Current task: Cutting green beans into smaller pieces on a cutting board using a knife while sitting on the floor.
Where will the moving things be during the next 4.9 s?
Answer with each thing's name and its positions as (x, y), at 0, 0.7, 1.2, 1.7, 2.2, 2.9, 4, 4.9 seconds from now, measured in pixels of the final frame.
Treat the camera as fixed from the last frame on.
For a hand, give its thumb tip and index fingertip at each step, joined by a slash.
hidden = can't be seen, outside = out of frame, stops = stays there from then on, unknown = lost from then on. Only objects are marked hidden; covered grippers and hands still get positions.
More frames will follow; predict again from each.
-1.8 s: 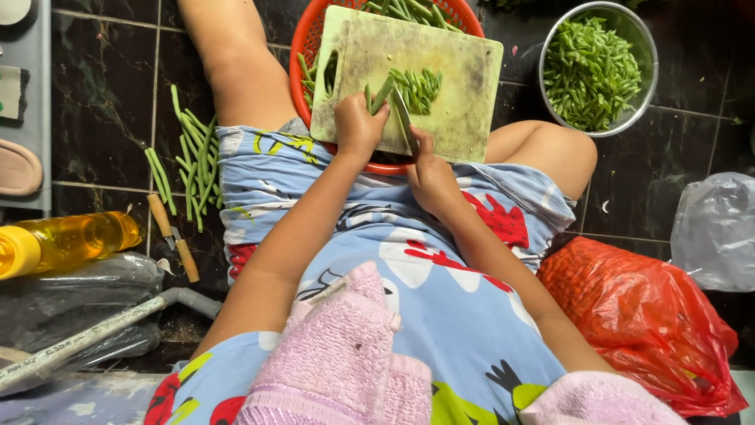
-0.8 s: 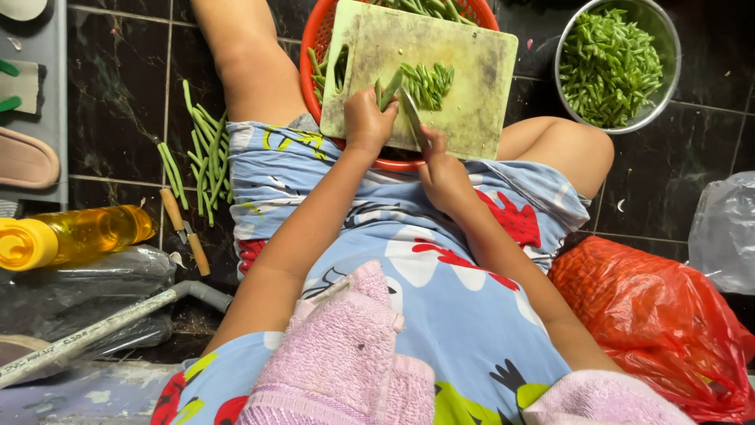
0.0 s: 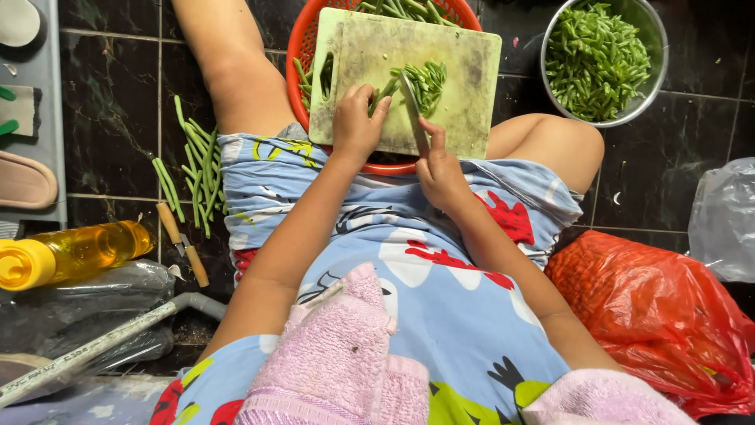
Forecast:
small kitchen knife: (415, 116) (418, 116) (420, 118) (416, 118) (411, 116) (403, 99) (417, 116) (412, 118)
left hand: (386, 98)/(375, 101) (396, 116)/(392, 108) (396, 108)/(395, 103) (395, 108)/(397, 100) (399, 106)/(398, 101) (399, 107)/(399, 103) (396, 107)/(396, 104) (401, 115)/(400, 105)
right hand: (419, 159)/(417, 118) (425, 159)/(424, 121) (422, 158)/(425, 121) (423, 161)/(420, 121) (418, 161)/(416, 125) (408, 149)/(405, 112) (421, 160)/(424, 124) (420, 161)/(420, 126)

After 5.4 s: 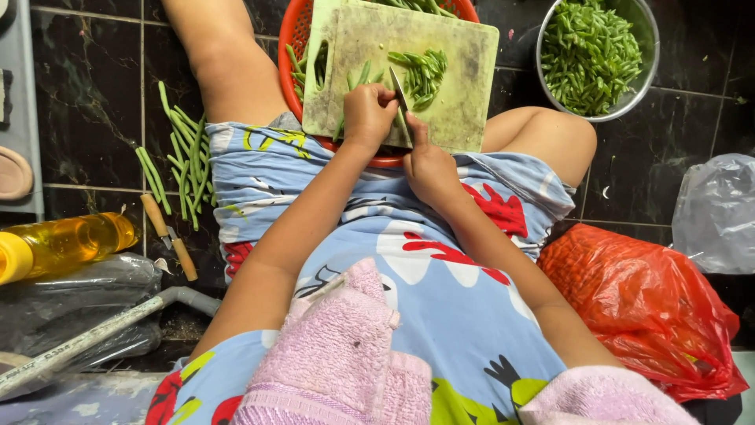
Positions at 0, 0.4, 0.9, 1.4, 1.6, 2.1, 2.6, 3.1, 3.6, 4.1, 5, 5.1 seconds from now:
small kitchen knife: (402, 102) (412, 107) (397, 92) (403, 109) (397, 93) (405, 112) (419, 104) (413, 109) (412, 110) (421, 104) (416, 105) (414, 104)
left hand: (394, 101)/(392, 93) (395, 105)/(390, 95) (393, 105)/(393, 95) (394, 103)/(392, 97) (394, 105)/(393, 98) (392, 107)/(388, 97) (389, 97)/(392, 94) (362, 94)/(352, 98) (354, 67)/(351, 61) (397, 98)/(395, 86) stops
right hand: (408, 153)/(408, 119) (418, 153)/(419, 116) (403, 146)/(402, 108) (410, 157)/(411, 122) (405, 148)/(404, 112) (413, 159)/(412, 125) (426, 153)/(427, 112) (423, 153)/(421, 114) (419, 154)/(418, 118) (425, 146)/(424, 107) (415, 150)/(420, 110) (417, 153)/(420, 113)

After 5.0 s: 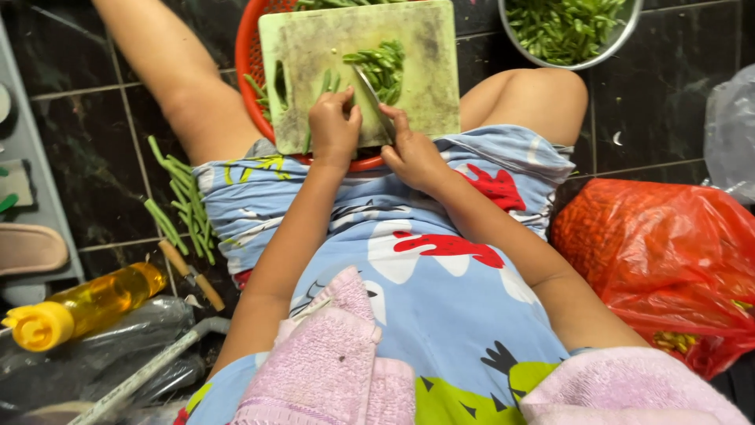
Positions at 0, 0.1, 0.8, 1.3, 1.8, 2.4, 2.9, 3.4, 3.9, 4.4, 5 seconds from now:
small kitchen knife: (375, 105) (372, 104) (357, 88) (373, 107) (359, 103) (367, 107) (357, 92) (374, 105) (353, 91) (361, 100) (366, 111)
right hand: (385, 149)/(381, 109) (387, 152)/(380, 112) (380, 138)/(368, 106) (391, 150)/(381, 117) (385, 152)/(371, 119) (388, 154)/(378, 119) (379, 144)/(367, 110) (393, 151)/(384, 118) (377, 140)/(365, 109) (382, 142)/(374, 108) (387, 155)/(378, 121)

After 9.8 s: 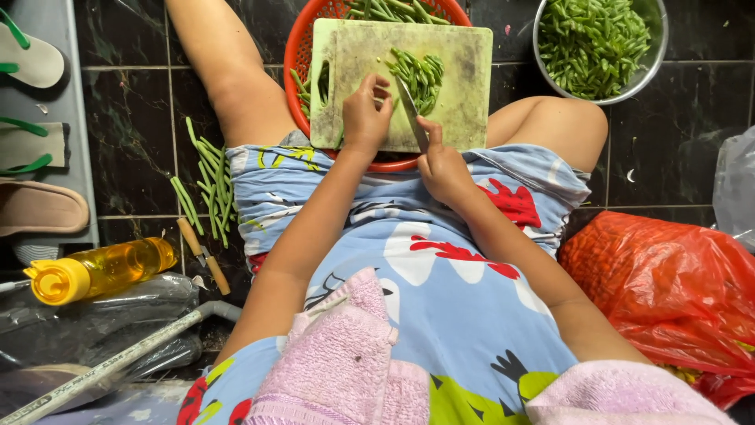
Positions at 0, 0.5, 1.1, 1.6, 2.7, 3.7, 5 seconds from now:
small kitchen knife: (410, 112) (408, 116) (405, 112) (402, 112) (397, 116) (393, 119) (388, 110)
small bunch of green beans: (376, 94) (364, 98) (382, 100) (373, 101) (381, 110) (386, 120) (387, 129)
left hand: (390, 97)/(389, 88) (362, 106)/(356, 104) (390, 104)/(380, 95) (378, 99)/(376, 95) (383, 110)/(380, 111) (384, 115)/(379, 111) (381, 109)/(379, 106)
right hand: (424, 157)/(422, 120) (423, 157)/(417, 120) (417, 158)/(411, 118) (415, 158)/(408, 114) (412, 164)/(409, 130) (409, 168)/(403, 135) (406, 154)/(399, 121)

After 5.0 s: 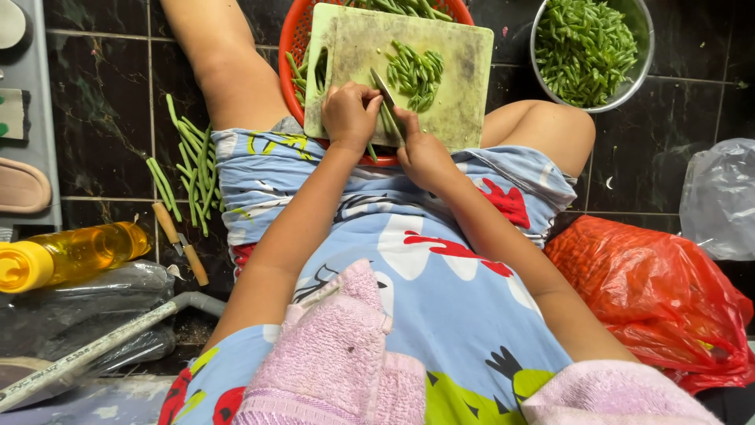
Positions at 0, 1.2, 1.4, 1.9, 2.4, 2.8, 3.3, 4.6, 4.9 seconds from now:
small bunch of green beans: (383, 120) (384, 128) (386, 133) (381, 139) (388, 124) (385, 134) stops

